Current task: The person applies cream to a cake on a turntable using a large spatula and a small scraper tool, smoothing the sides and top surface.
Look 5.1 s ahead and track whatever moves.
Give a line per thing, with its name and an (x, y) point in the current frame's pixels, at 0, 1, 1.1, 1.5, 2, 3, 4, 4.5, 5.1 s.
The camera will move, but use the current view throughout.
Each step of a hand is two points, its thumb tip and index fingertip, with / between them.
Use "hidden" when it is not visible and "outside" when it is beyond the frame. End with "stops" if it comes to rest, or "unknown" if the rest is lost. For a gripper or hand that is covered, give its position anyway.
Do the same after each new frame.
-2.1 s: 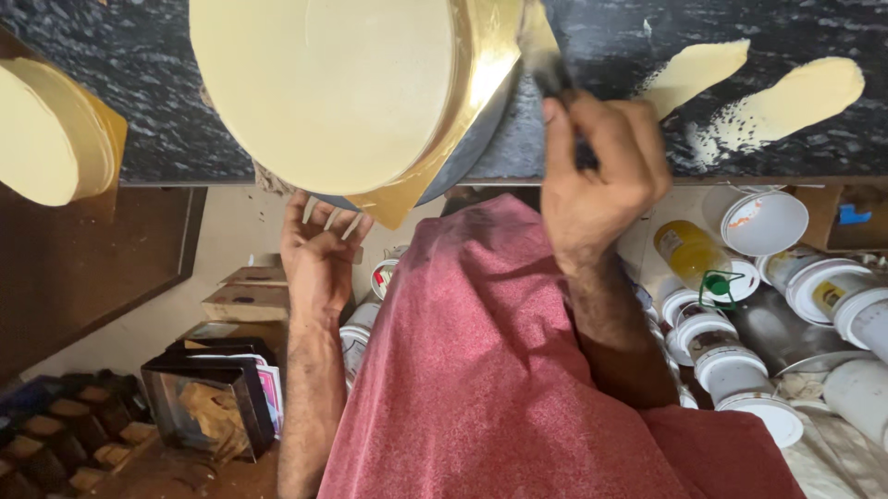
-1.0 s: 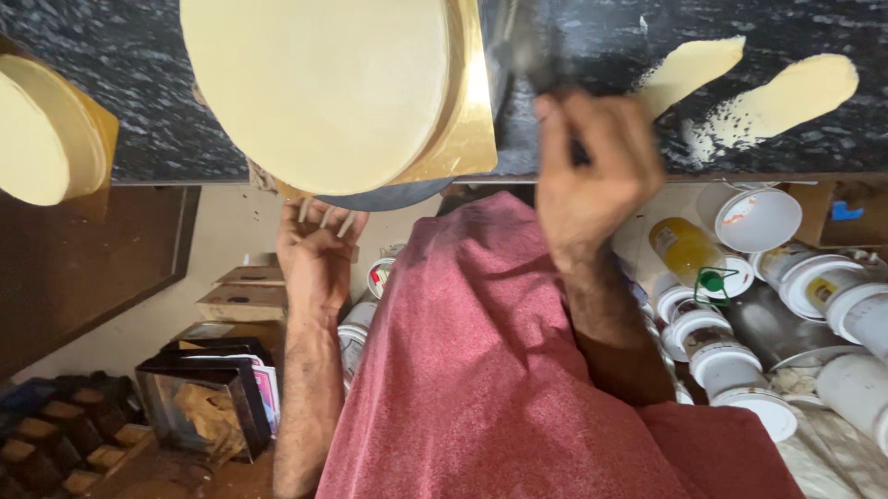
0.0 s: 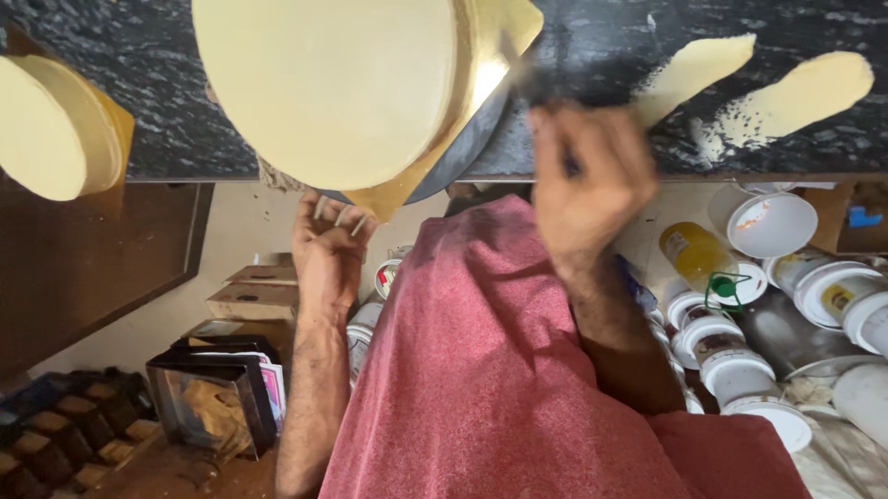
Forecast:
frosted cake with ridged sides on gold board: (340, 67) (366, 72) (366, 74) (385, 62) (386, 55) outside outside stops
plain frosted cake on gold board: (58, 128) (58, 128) (58, 128) (58, 128) outside outside (188, 67) (181, 58) (191, 49)
round black cake turntable: (375, 100) (413, 106) outside outside outside outside outside outside (272, 62)
small rectangular metal scraper: (530, 72) outside outside stops
long spatula with blue handle: hidden hidden (672, 164) (672, 164) (672, 164) (672, 164) (672, 164) (672, 164) outside
left hand: (352, 240)/(324, 183) (360, 241)/(326, 187) (359, 251)/(334, 196) (207, 234)/(221, 212) (81, 236)/(120, 208) (96, 395)/(87, 372) (259, 176)/(279, 161) (230, 157)/(248, 132) (223, 171)/(240, 148)
right hand: (531, 120)/(544, 121) (635, 22)/outside (590, 74)/(594, 75) (515, 177)/(518, 171) (483, 116)/(487, 98) outside (436, 139)/(439, 147) (406, 159)/(413, 151) outside

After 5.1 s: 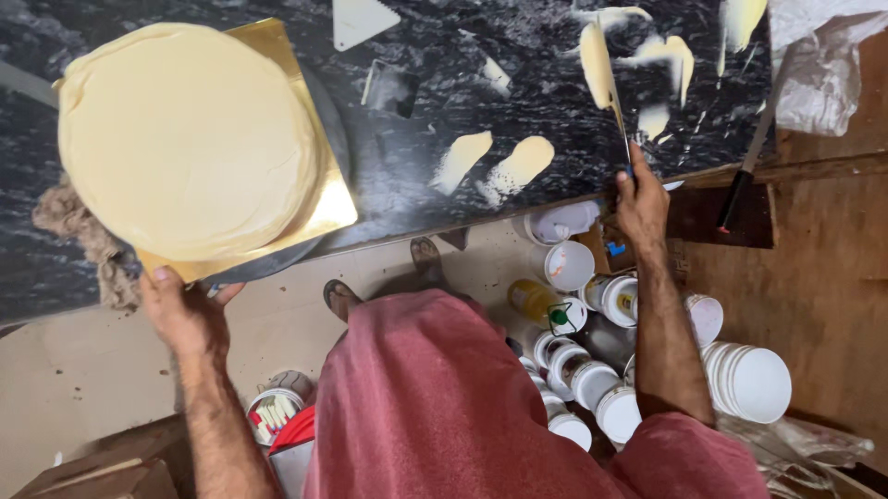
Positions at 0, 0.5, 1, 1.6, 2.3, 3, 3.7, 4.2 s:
plain frosted cake on gold board: (194, 146) (182, 152) (193, 151) (183, 135) (221, 160) (205, 154) (198, 159) (205, 153)
round black cake turntable: (225, 164) (211, 163) (211, 163) (201, 152) (222, 164) (222, 164) (212, 162) (219, 159)
long spatula with blue handle: (615, 111) (511, 163) (600, 127) (500, 112) (385, 115) (433, 67) (327, 121) (225, 208)
left hand: (156, 267)/(163, 250) (168, 281)/(172, 256) (179, 272)/(189, 252) (202, 263)/(200, 245) (192, 259)/(198, 242) (195, 263)/(201, 242) (218, 274)/(183, 249) (267, 288)/(216, 251)
right hand: (621, 179)/(638, 141) (536, 220)/(546, 190) (576, 191)/(587, 157) (462, 202)/(482, 200) (358, 184)/(387, 170) (434, 144)/(434, 151) (393, 176)/(379, 139) (340, 227)/(316, 195)

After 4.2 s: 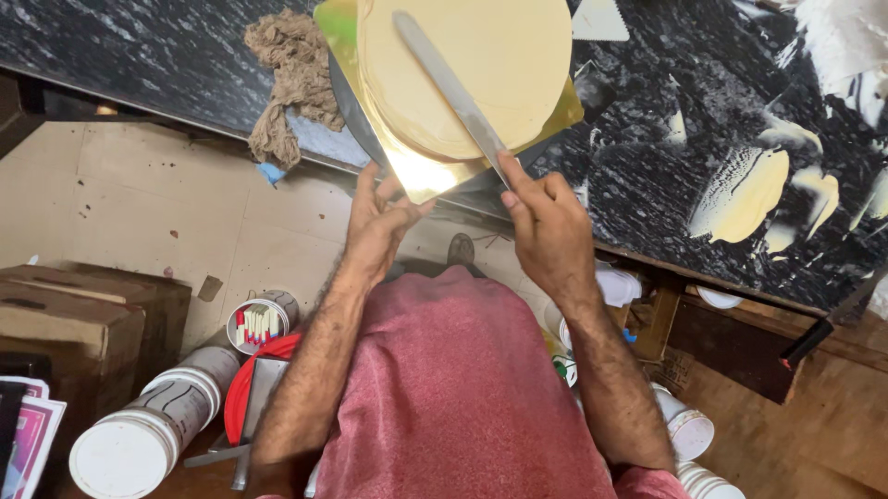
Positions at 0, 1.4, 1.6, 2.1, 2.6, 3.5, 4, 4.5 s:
long spatula with blue handle: (475, 122) (586, 100) (507, 121) (525, 118) (572, 106) (497, 130) (480, 141) (589, 128)
left hand: (410, 209)/(378, 152) (382, 202)/(364, 144) (409, 230)/(400, 172) (411, 238)/(411, 182) (292, 66)/(331, 60) (432, 227)/(415, 172) (461, 256)/(463, 197) (362, 176)/(365, 144)
right hand: (517, 194)/(517, 155) (583, 173)/(587, 135) (530, 204)/(532, 162) (546, 204)/(548, 163) (586, 187)/(593, 149) (523, 221)/(524, 176) (506, 225)/(507, 182) (592, 225)/(602, 186)

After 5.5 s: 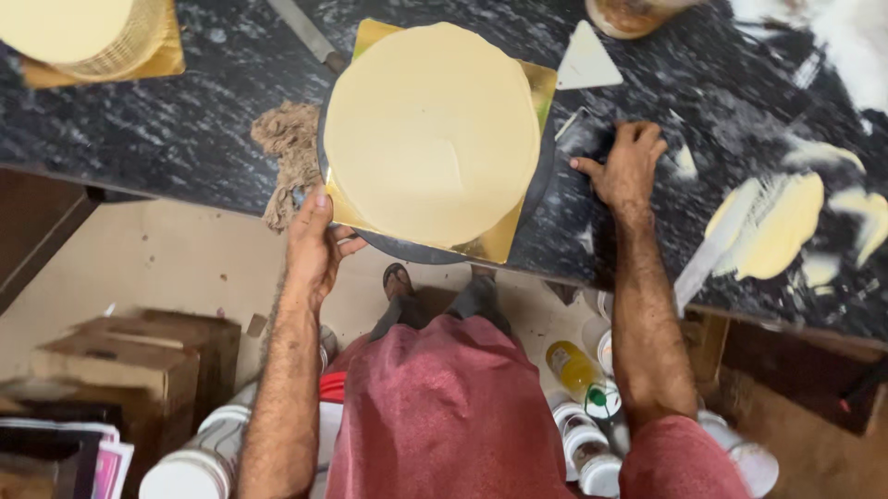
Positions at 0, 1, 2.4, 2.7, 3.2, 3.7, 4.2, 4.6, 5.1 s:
plain frosted cake on gold board: (433, 136) (422, 128) (421, 134) (420, 137) (419, 138) (416, 138) (414, 136) (414, 132) (412, 126)
round black cake turntable: (436, 150) (413, 145) (421, 149) (421, 145) (421, 148) (417, 150) (418, 149) (417, 145) (417, 142)
small rectangular metal scraper: (584, 136) (622, 202) (533, 189) (536, 187) (535, 189) (529, 190) (523, 190) (517, 191) (512, 198)
left hand: (321, 195)/(340, 180) (381, 277)/(381, 228) (412, 295)/(414, 237) (377, 272)/(351, 215) (383, 280)/(361, 225) (391, 289)/(383, 234) (401, 293)/(395, 238) (405, 307)/(413, 251) (407, 306)/(407, 248)
right hand: (575, 165)/(622, 126) (640, 226)/(642, 209) (544, 210)/(530, 194) (545, 211)/(533, 196) (545, 215)/(534, 196) (540, 215)/(531, 196) (530, 216)/(526, 197) (526, 222)/(521, 199) (521, 226)/(518, 203)

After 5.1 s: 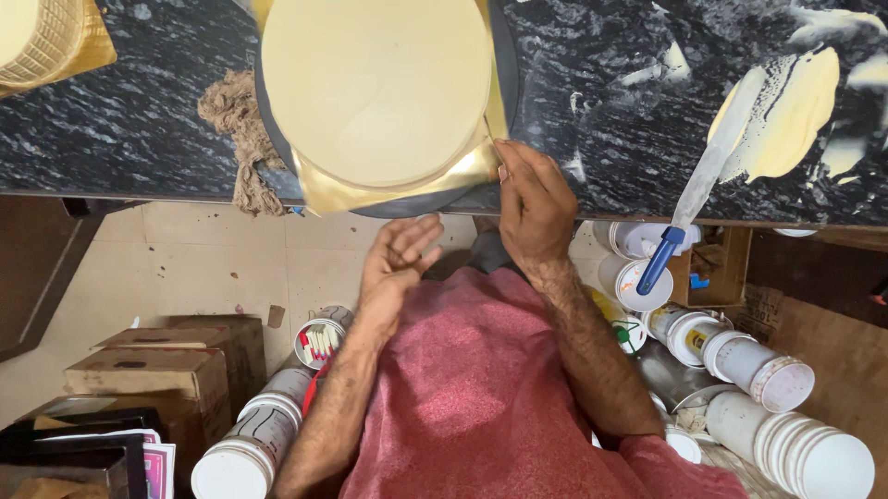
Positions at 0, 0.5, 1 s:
plain frosted cake on gold board: (377, 83) (375, 86) (397, 78)
small rectangular metal scraper: (491, 136) (488, 142) (617, 160)
left hand: (407, 275)/(397, 215) (418, 279)/(419, 215) (325, 213)/(320, 171)
right hand: (508, 166)/(500, 141) (509, 171)/(501, 147) (647, 176)/(654, 157)

